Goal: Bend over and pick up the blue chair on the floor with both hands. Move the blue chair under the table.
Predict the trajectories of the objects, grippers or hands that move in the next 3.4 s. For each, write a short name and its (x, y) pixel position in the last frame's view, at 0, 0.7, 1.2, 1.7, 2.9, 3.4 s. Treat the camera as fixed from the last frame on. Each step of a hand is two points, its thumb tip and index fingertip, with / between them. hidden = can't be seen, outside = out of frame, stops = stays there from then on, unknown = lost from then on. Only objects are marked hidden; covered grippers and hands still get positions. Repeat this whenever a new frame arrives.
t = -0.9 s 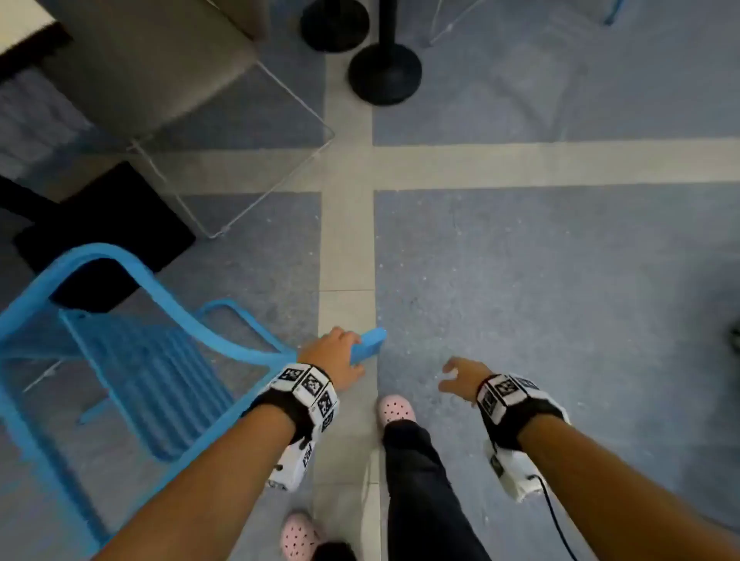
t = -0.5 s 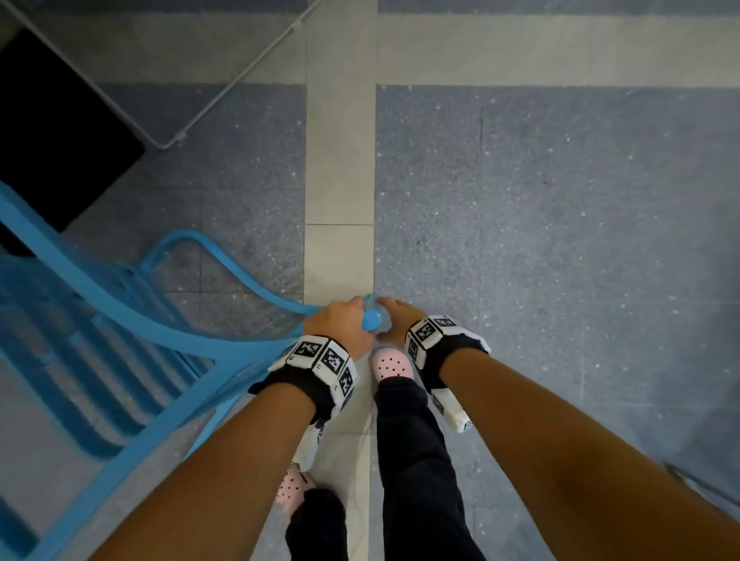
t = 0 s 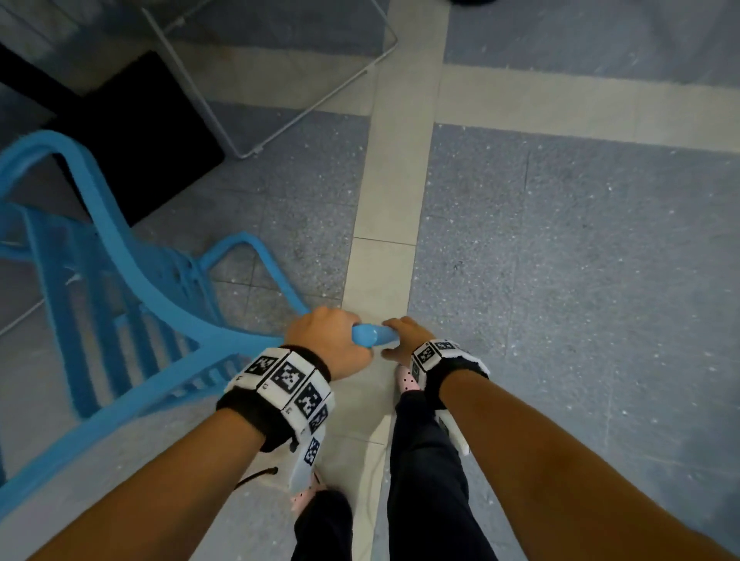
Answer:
blue slatted chair: (150, 330) outside outside outside outside outside
left hand: (365, 345)/(360, 349) outside unknown
right hand: (383, 355)/(384, 326) outside/(118, 555) outside outside outside outside

